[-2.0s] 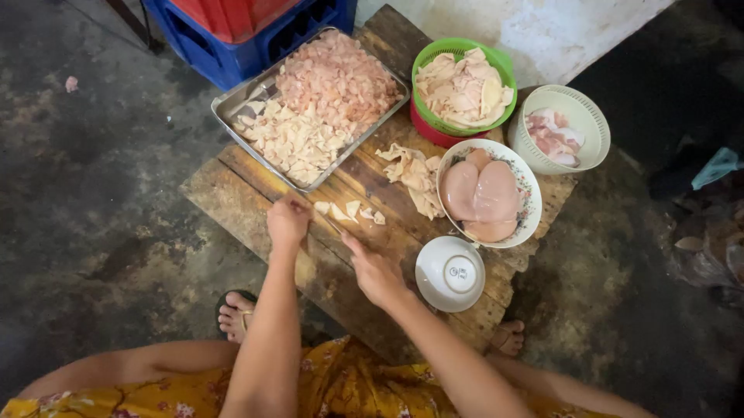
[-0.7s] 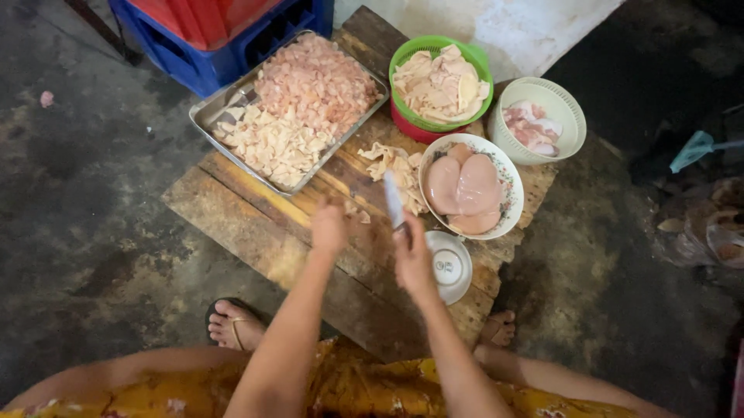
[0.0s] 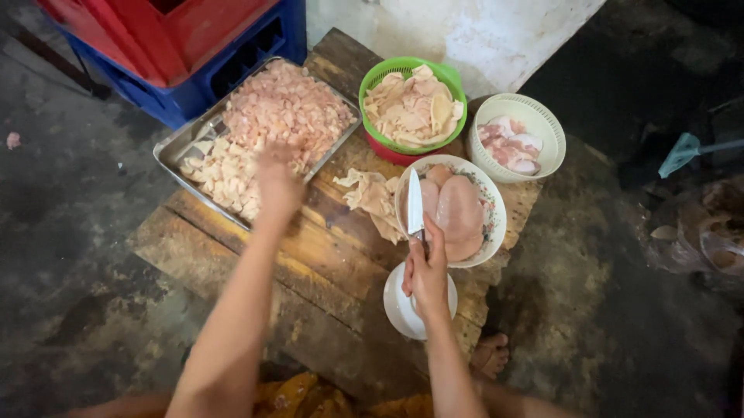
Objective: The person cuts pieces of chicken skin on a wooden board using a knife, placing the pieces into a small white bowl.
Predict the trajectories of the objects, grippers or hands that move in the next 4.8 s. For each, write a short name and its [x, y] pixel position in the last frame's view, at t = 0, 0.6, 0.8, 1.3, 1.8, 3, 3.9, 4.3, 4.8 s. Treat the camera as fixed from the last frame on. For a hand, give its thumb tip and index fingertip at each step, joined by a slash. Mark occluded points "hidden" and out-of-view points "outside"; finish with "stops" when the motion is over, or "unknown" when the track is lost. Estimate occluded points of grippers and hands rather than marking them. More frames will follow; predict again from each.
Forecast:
small kitchen knife: [415, 211] [378, 238] [345, 252] [310, 263] [322, 282] [317, 274] [305, 266] [301, 261] [288, 259]
piece of chicken skin: [353, 182] [346, 212] [327, 230] [322, 249] [307, 248] [303, 257] [297, 250] [295, 249] [284, 246]
left hand: [294, 179]/[295, 151] [336, 214]/[336, 212] [315, 233]/[312, 229] [301, 237]/[300, 237] [298, 218]/[296, 220] [297, 249]/[296, 240] [293, 249]/[288, 247] [288, 247]/[282, 244] [276, 246]/[276, 245]
right hand: [414, 238]/[420, 214] [384, 265]/[389, 241] [352, 280]/[358, 254] [328, 305]/[319, 274] [337, 319]/[339, 294] [331, 313]/[331, 283] [316, 300]/[319, 270] [315, 304]/[313, 273] [299, 285]/[296, 264]

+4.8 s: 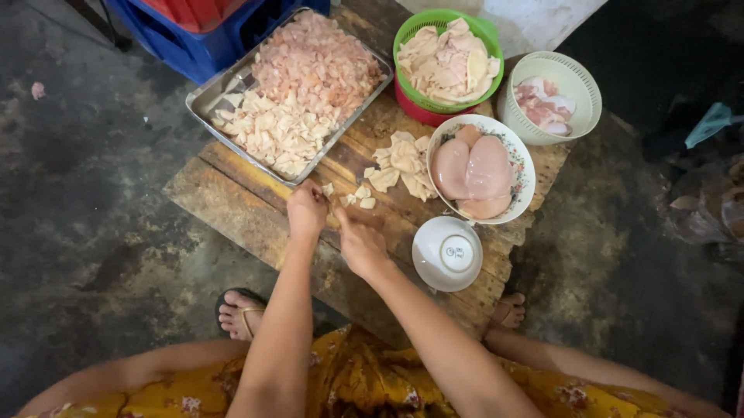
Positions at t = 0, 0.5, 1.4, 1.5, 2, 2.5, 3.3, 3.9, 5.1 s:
small kitchen knife: [332, 204] [397, 216] [387, 211] [367, 202] [379, 219] [370, 194] [361, 199] [354, 201] [438, 189]
piece of chicken skin: [330, 190] [364, 194] hidden hidden hidden hidden hidden hidden hidden
piece of chicken skin: [382, 179] [382, 179] [370, 180] [369, 179] [371, 177] [369, 186] [365, 190] [357, 191] [403, 223]
left hand: [318, 193]/[318, 191] [365, 197]/[362, 186] [350, 181]/[349, 177] [345, 181]/[348, 176] [364, 179]/[370, 167] [358, 185]/[354, 180] [347, 181]/[345, 180] [336, 177]/[338, 174] [359, 178]/[351, 173]
right hand: [344, 229]/[339, 209] [399, 244]/[404, 227] [393, 232]/[400, 206] [372, 230]/[375, 204] [385, 251]/[391, 223] [376, 224]/[376, 198] [371, 231]/[368, 201] [364, 239]/[360, 206] [436, 217]/[444, 191]

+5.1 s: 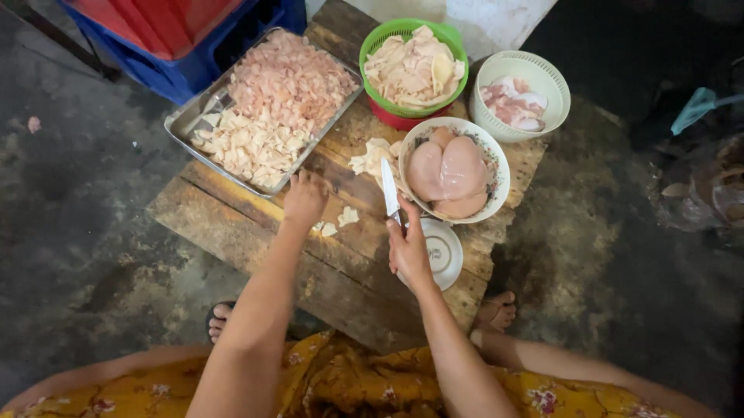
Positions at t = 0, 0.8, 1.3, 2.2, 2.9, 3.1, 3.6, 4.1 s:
small kitchen knife: [391, 195] [395, 188] [396, 183] [399, 173] [313, 210] [315, 224] [325, 219] [312, 218]
piece of chicken skin: hidden hidden hidden [351, 191] [323, 206] [319, 208] [292, 196] hidden
left hand: [326, 190]/[320, 186] [267, 171]/[272, 151] [338, 224]/[338, 225] [345, 186]/[344, 185] [307, 204]/[303, 198] [298, 200]/[297, 197] [291, 194]/[298, 188] [307, 204]/[302, 202]
right hand: [390, 223]/[398, 196] [393, 218]/[401, 194] [393, 215]/[402, 189] [400, 202]/[407, 180] [324, 238]/[316, 207] [338, 261]/[331, 233] [339, 248]/[338, 226] [324, 252]/[325, 225]

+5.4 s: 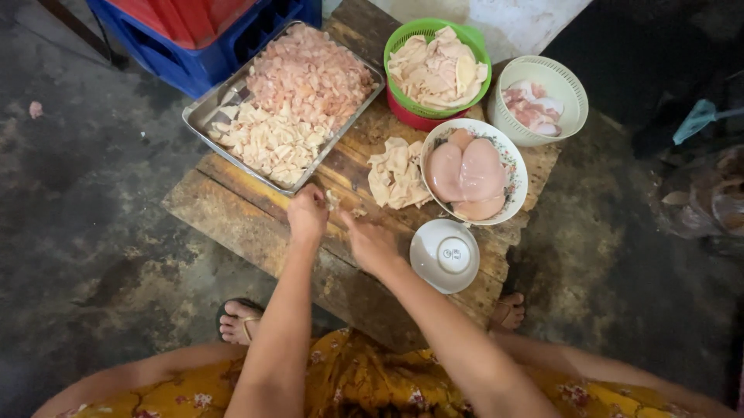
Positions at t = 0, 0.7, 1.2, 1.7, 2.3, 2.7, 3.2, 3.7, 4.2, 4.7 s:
small kitchen knife: [337, 209] [331, 211] [332, 215] [334, 218] [359, 227] [361, 233] [386, 218] [415, 202] [423, 192] [412, 203]
piece of chicken skin: [332, 201] [333, 201] [339, 202] [334, 203] [339, 200] [338, 208] [358, 211] hidden hidden hidden
left hand: [320, 202]/[320, 198] [321, 203]/[318, 201] [313, 198]/[311, 201] [317, 204]/[315, 204] [336, 200]/[331, 194] [322, 196]/[322, 191] [364, 209]/[361, 206] [308, 141]/[282, 115] [373, 193]/[373, 187] [324, 174]/[328, 189]
right hand: [352, 232]/[341, 210] [345, 242]/[341, 220] [347, 251]/[346, 226] [342, 244]/[338, 220] [366, 257]/[369, 228] [372, 265]/[373, 239] [389, 250]/[396, 224] [412, 236]/[422, 208] [419, 225]/[428, 198] [412, 233]/[418, 205]

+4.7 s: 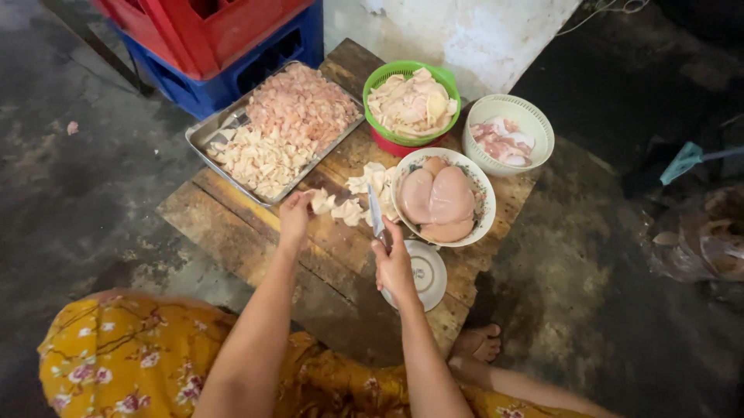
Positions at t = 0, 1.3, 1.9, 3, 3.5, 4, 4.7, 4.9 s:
small kitchen knife: [377, 216] [345, 248] [336, 236] [309, 231] [301, 229] [303, 236] [367, 230] [394, 229]
piece of chicken skin: [331, 207] [335, 239] [329, 237] [313, 224] [305, 231] [303, 235] [336, 207] [346, 199]
left hand: [310, 193]/[313, 206] [328, 231]/[333, 232] [322, 231]/[319, 230] [303, 221]/[300, 218] [292, 228]/[292, 217] [290, 236]/[290, 232] [349, 227]/[343, 228] [341, 208]/[341, 196]
right hand: [375, 242]/[383, 219] [353, 272]/[355, 248] [340, 266]/[342, 242] [314, 256]/[316, 235] [311, 257]/[309, 234] [317, 271]/[316, 248] [368, 259]/[374, 242] [393, 258]/[399, 234]

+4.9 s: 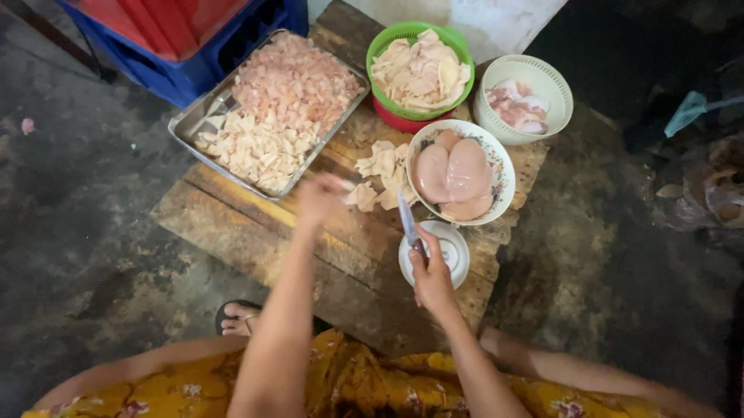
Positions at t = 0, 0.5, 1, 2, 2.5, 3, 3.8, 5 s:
small kitchen knife: [408, 221] [404, 213] [399, 224] [384, 222] [356, 216] [324, 208] [331, 227] [350, 222]
piece of chicken skin: [362, 196] [362, 196] [374, 205] [349, 205] [336, 205] [333, 204] [328, 214] [337, 206]
left hand: [343, 197]/[341, 184] [361, 201]/[367, 195] [376, 209]/[370, 204] [343, 223]/[344, 222] [322, 205]/[314, 197] [314, 205]/[312, 203] [316, 209]/[315, 207] [327, 208]/[323, 205]
right hand: [410, 253]/[414, 226] [407, 245]/[413, 220] [400, 243]/[408, 218] [388, 246]/[394, 222] [359, 247]/[359, 228] [336, 242]/[332, 210] [339, 259]/[338, 230] [358, 251]/[361, 226]

